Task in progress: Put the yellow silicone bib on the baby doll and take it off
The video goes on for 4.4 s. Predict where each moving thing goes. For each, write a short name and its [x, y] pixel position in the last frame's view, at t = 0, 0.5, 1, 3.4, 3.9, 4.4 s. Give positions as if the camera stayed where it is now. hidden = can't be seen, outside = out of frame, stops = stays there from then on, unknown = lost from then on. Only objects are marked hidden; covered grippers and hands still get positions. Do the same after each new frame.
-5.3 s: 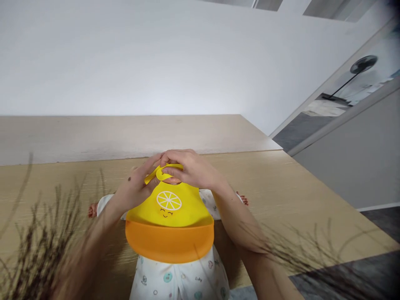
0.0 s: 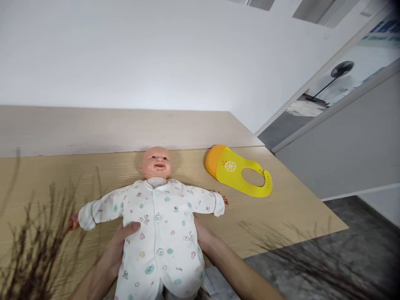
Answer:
baby doll in white patterned pajamas: [159, 229] [162, 211] [164, 194] [163, 155] [160, 155] [162, 160]

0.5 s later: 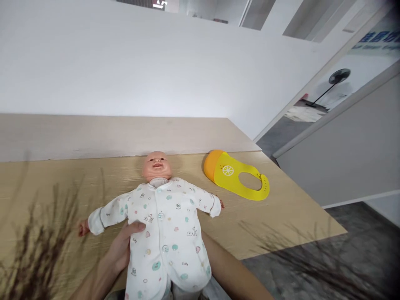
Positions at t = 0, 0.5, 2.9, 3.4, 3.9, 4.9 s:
baby doll in white patterned pajamas: [160, 211] [162, 193] [164, 160] [160, 160] [162, 165] [159, 166]

